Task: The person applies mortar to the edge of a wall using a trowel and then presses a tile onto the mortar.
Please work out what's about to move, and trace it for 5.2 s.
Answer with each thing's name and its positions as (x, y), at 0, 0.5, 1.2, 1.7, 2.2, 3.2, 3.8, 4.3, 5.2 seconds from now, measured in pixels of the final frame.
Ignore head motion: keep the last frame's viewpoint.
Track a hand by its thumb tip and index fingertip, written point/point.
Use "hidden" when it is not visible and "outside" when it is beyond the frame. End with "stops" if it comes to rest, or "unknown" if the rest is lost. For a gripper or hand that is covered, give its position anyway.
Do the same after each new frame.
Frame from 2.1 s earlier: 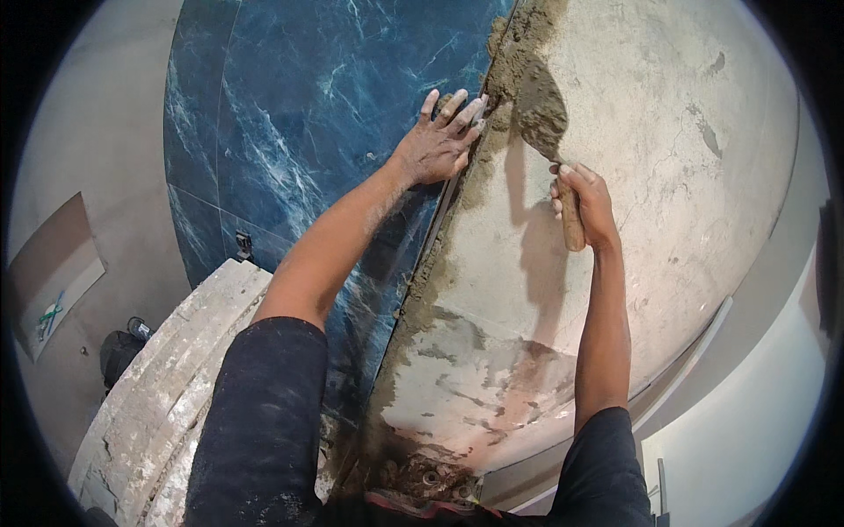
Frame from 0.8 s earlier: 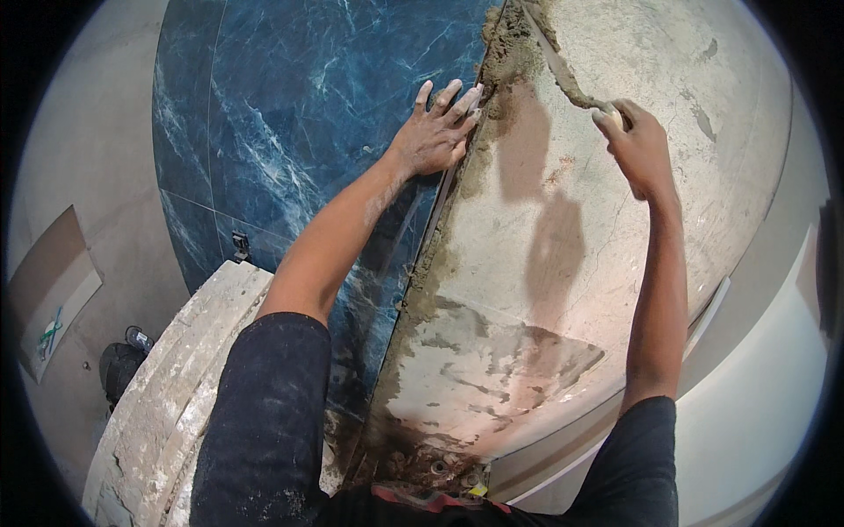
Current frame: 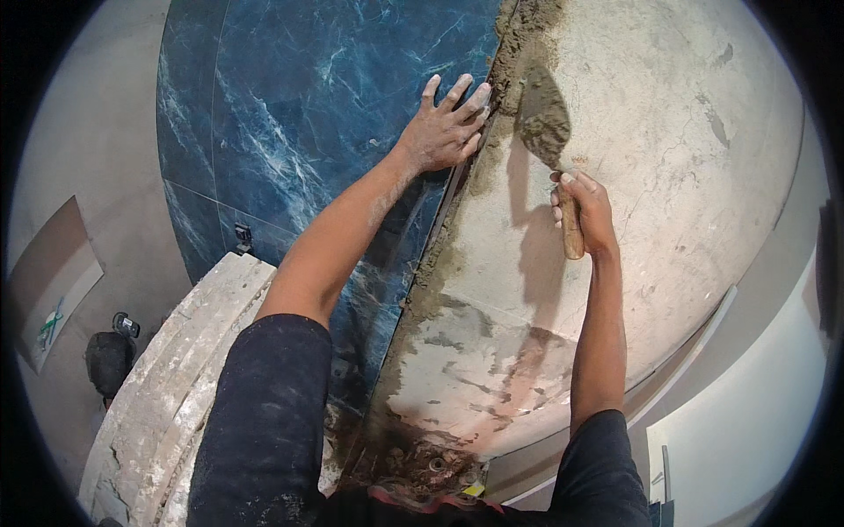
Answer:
wooden-handled trowel: (545, 129) (533, 103) (514, 100) (514, 91) (534, 106) (549, 86) (586, 18) (592, 38) (593, 18)
right hand: (566, 178)/(557, 184) (544, 157)/(534, 164) (522, 138)/(516, 146) (522, 133)/(517, 143) (560, 149)/(558, 163) (613, 87)/(623, 97) (635, 25)/(645, 38) (641, 83)/(629, 90) (614, 61)/(603, 67)

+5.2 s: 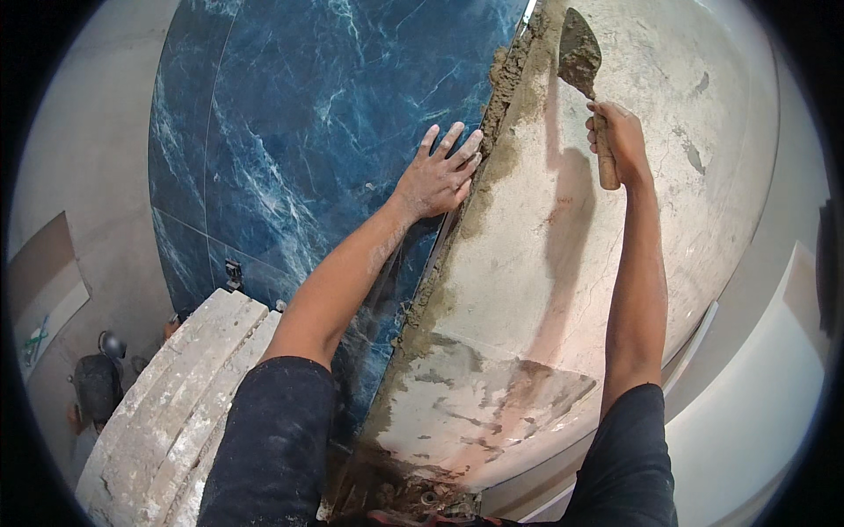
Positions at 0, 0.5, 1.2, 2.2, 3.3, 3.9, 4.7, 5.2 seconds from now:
wooden-handled trowel: (579, 63) (558, 55) (616, 128) (570, 111) (565, 67) (551, 56) (551, 47) (550, 54)
left hand: (467, 184)/(480, 156) (467, 182)/(481, 154) (472, 182)/(479, 150) (479, 141)/(481, 99) (479, 85)/(495, 54) (492, 34)/(502, 10) (512, 17)/(521, 6) (518, 17)/(529, 8)
right hand: (598, 104)/(586, 110) (591, 87)/(589, 99) (630, 190)/(610, 185) (568, 149)/(571, 163) (553, 102)/(555, 114) (532, 90)/(552, 93) (522, 79)/(537, 89) (527, 85)/(540, 91)

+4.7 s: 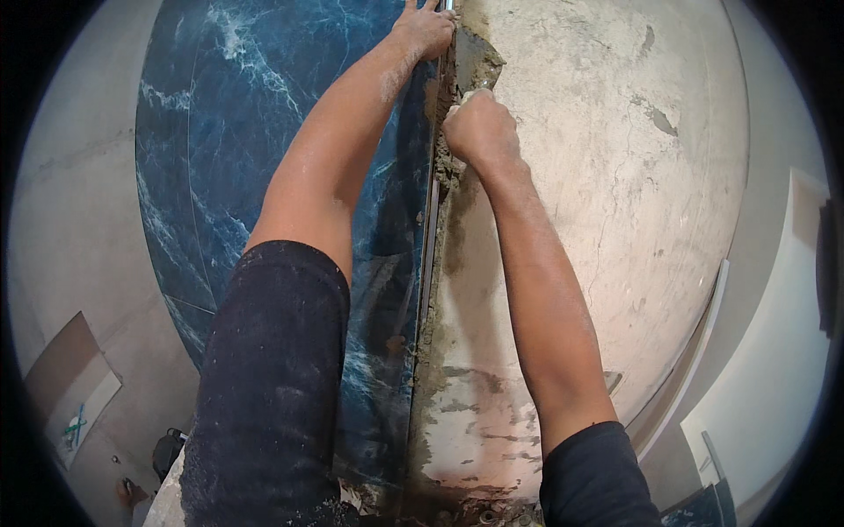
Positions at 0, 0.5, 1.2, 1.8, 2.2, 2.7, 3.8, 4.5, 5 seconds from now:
wooden-handled trowel: (477, 66) (479, 74) (472, 103) (473, 148) (476, 150) (467, 161) (499, 155) (481, 77) (480, 93)
left hand: (440, 43)/(447, 28) (445, 42)/(455, 27) (452, 42)/(458, 31) (449, 45)/(457, 31) (453, 41)/(457, 30) (443, 41)/(443, 36) (457, 49)/(455, 39) (460, 50)/(463, 24) (451, 47)/(458, 27)
right hand: (458, 110)/(478, 113) (464, 114)/(483, 114) (452, 147)/(478, 146) (452, 206)/(475, 196) (448, 208)/(477, 192) (443, 215)/(463, 211) (468, 211)/(489, 210) (472, 101)/(483, 117) (458, 114)/(478, 128)

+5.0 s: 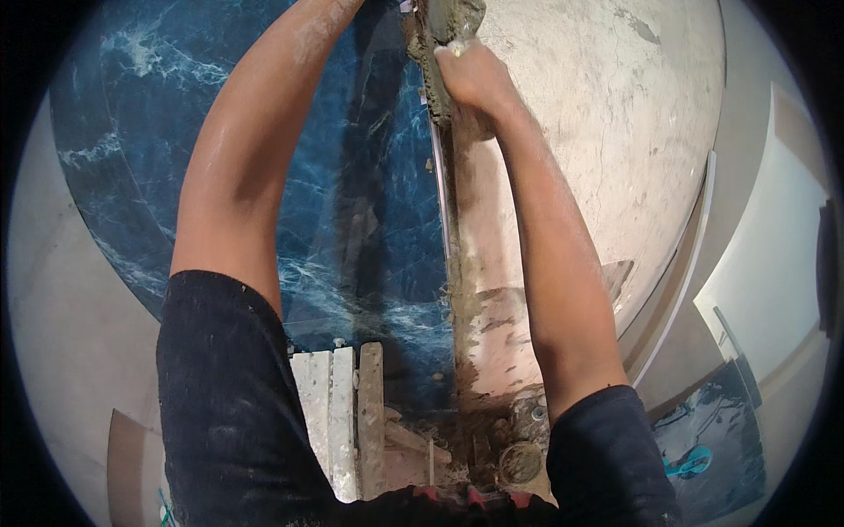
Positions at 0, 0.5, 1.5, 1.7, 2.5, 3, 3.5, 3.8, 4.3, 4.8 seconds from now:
wooden-handled trowel: (456, 20) (468, 109) (462, 153) (478, 166) (453, 61) (441, 87) (473, 160) (471, 115) (450, 62) (432, 48)
right hand: (440, 47)/(458, 56) (465, 167)/(478, 163) (454, 207)/(474, 204) (467, 224)/(489, 212) (451, 103)/(459, 107) (432, 156)/(435, 151) (460, 213)/(478, 213) (454, 179)/(475, 173) (429, 118)/(451, 126) (408, 106)/(428, 107)

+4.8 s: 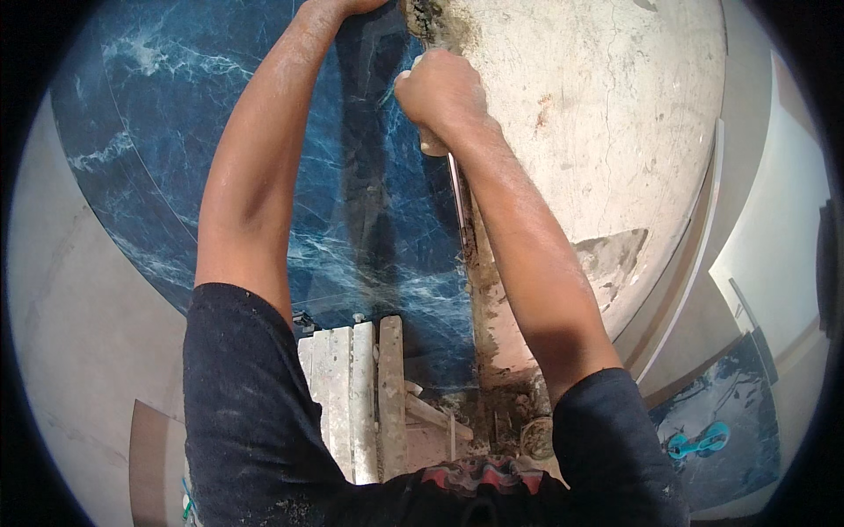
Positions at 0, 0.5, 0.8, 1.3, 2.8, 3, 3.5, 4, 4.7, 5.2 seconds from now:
wooden-handled trowel: (427, 26) (451, 73) (479, 95) (481, 101) (474, 126) (473, 123) (494, 161) (576, 321) (581, 405) (582, 440)
left hand: outside outside outside (412, 12)/outside (424, 24)/outside (425, 25)/(428, 0) (422, 28)/(425, 8) (487, 64)/(461, 43) (523, 481)/(515, 476) (532, 474)/(519, 478)
right hand: (409, 80)/(429, 81) (442, 134)/(457, 131) (470, 157)/(488, 151) (472, 167)/(492, 154) (467, 178)/(486, 165) (465, 173)/(484, 165) (489, 214)/(503, 203) (569, 364)/(582, 352) (597, 423)/(600, 413) (593, 457)/(596, 448)

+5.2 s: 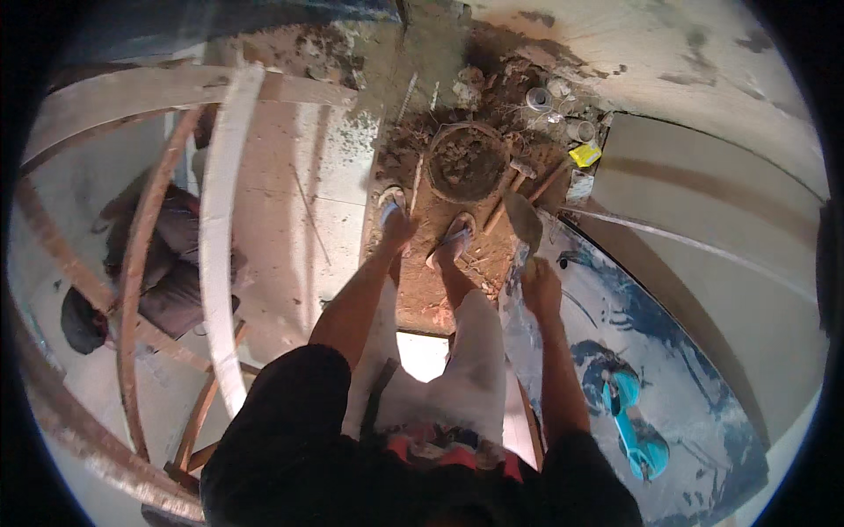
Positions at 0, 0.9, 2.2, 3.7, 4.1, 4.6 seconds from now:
wooden-handled trowel: (525, 224) (537, 265) (520, 263) hidden hidden hidden
small bucket of mortar: (467, 162) (454, 243) (417, 377) (360, 338) (342, 300) (303, 332)
left hand: (421, 217)/(401, 210) (431, 239)/(413, 220) (392, 375)/(378, 352) (362, 343)/(356, 325) (350, 318)/(344, 299) (314, 334)/(307, 308)
right hand: (521, 271)/(535, 257) (557, 319)/(567, 294) (573, 310)/(568, 259) unknown

